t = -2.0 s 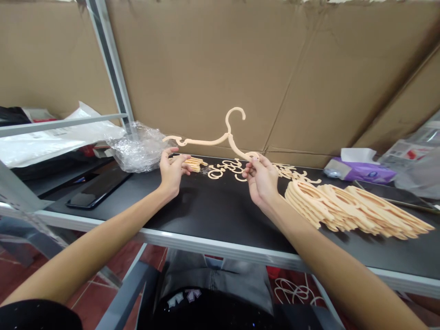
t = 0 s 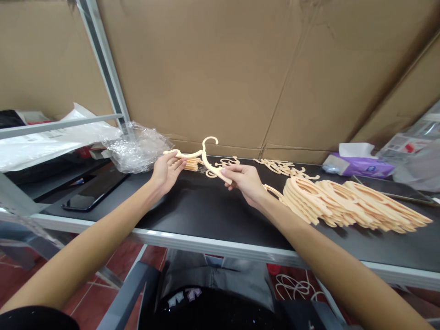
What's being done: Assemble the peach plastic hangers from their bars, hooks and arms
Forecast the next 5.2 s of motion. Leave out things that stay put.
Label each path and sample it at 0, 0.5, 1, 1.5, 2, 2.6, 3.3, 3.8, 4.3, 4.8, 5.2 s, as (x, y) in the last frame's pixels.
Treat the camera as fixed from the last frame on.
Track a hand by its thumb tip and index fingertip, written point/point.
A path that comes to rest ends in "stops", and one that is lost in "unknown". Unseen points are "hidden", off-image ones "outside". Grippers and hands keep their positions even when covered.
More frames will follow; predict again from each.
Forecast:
peach folding plastic hanger: (203, 156) (196, 174) (195, 189) (205, 188) (198, 186) (203, 181) (207, 188) (206, 189) (206, 189) (205, 190) (208, 187)
left hand: (179, 153)/(175, 153) (206, 174)/(203, 172) (211, 192)/(207, 200) (199, 201)/(194, 199) (181, 186)/(181, 181) (182, 186)/(183, 180) (190, 193)/(195, 187) (190, 193)/(196, 191) (190, 194)/(203, 193) (194, 197)/(198, 198) (192, 195)/(204, 198)
right hand: (218, 171)/(219, 173) (205, 183)/(207, 188) (222, 176)/(209, 170) (217, 186)/(214, 186) (225, 182)/(218, 184) (226, 181)/(221, 188) (219, 184)/(213, 187) (215, 184)/(211, 187) (213, 184)/(211, 188) (210, 188)/(212, 183) (206, 199)/(211, 179)

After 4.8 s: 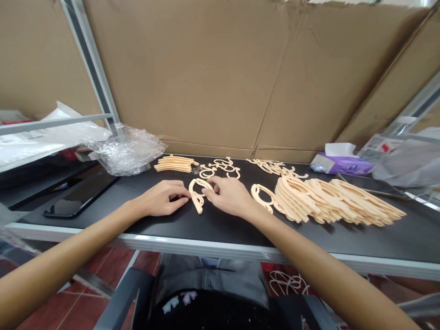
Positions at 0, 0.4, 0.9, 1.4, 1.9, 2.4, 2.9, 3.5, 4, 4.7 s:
peach folding plastic hanger: (199, 192) (202, 189) (206, 187) (250, 193) (266, 197) stops
left hand: (188, 199)/(192, 200) (186, 198)/(199, 200) (184, 196)/(196, 191) (186, 197)/(196, 192) (186, 197)/(195, 193) (186, 197)/(195, 195) (187, 196)/(194, 194) (193, 175)/(199, 174) (176, 173)/(178, 166) (192, 182)/(194, 183)
right hand: (204, 189)/(206, 185) (200, 201)/(205, 180) (209, 197)/(210, 178) (252, 203)/(253, 194) (268, 203)/(274, 200) (265, 204)/(272, 199) (219, 179)/(224, 177) (218, 175)/(216, 174) (205, 182)/(203, 185) (207, 177)/(205, 179)

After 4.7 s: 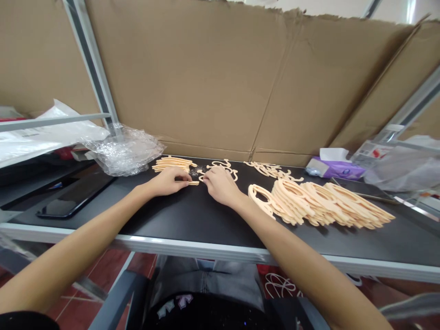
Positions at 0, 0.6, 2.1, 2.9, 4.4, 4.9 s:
peach plastic hook: (203, 178) (199, 175) (197, 183) (198, 178) (191, 187) (195, 184)
peach plastic bar: (186, 182) (192, 172) (188, 175) (189, 174) (192, 179) hidden
peach plastic bar: (192, 183) (196, 189) (197, 186) (202, 180) (201, 180) hidden
left hand: (190, 183)/(192, 184) (197, 177)/(196, 182) (194, 179)/(190, 179) (194, 182)/(193, 180) (191, 181)/(198, 180) (189, 178)/(197, 179)
right hand: (205, 178)/(204, 181) (202, 169)/(197, 173) (201, 184)/(197, 186) (205, 181)/(201, 181) (204, 180)/(203, 186) (205, 180)/(206, 186)

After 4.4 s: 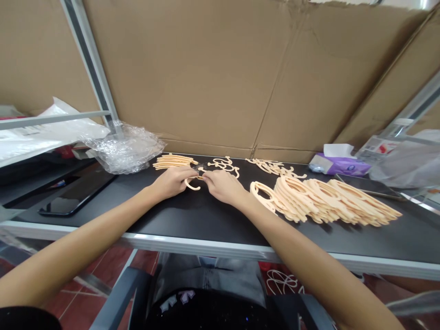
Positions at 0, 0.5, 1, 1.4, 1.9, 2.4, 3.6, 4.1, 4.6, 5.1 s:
peach plastic hook: (192, 184) (195, 181) (196, 182) (197, 183) (199, 186) (200, 186) (206, 175) (206, 174) (203, 169) (202, 172)
left hand: (192, 178)/(199, 178) (189, 175)/(198, 177) (189, 177)/(196, 178) (190, 178)/(196, 182) (188, 180)/(197, 184) (191, 182)/(196, 186) (195, 185)/(201, 187) (199, 185)/(202, 185) stops

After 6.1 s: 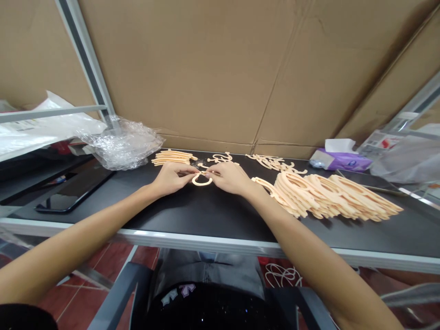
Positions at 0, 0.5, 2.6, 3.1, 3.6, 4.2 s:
peach plastic hook: (201, 181) (191, 182) (195, 185) (196, 185) stops
left hand: (197, 175)/(199, 175) (197, 180)/(200, 179) (192, 179)/(197, 182) (191, 180)/(195, 184) (190, 182)/(195, 185) (194, 181)/(198, 183)
right hand: (208, 174)/(206, 178) (204, 178)/(203, 181) (208, 178)/(211, 184) stops

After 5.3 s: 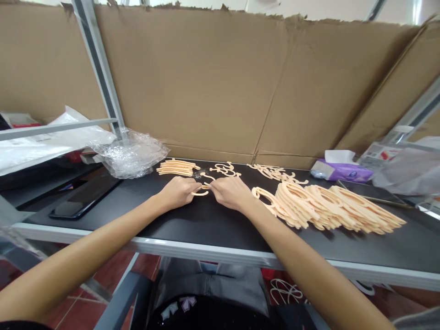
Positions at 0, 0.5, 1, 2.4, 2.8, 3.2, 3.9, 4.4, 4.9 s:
peach plastic hook: (199, 192) (199, 193) (200, 198) (199, 195) (198, 193) (198, 195) (200, 201) (204, 202) (188, 175)
peach plastic bar: hidden hidden hidden hidden hidden hidden (202, 192) (204, 190) (192, 179)
left hand: (195, 188)/(198, 191) (196, 188)/(200, 191) (196, 190)/(198, 193) (194, 189)/(201, 191) (196, 188)/(200, 190) (196, 189)/(201, 192) (193, 193)/(197, 198) (202, 194)/(203, 196) (197, 182)/(196, 182)
right hand: (212, 187)/(215, 191) (211, 186)/(213, 191) (211, 190)/(214, 193) (208, 197)/(207, 199) (210, 188)/(216, 198) (210, 189)/(219, 198) (210, 190)/(222, 200) (206, 183)/(217, 195) (208, 187)/(212, 196)

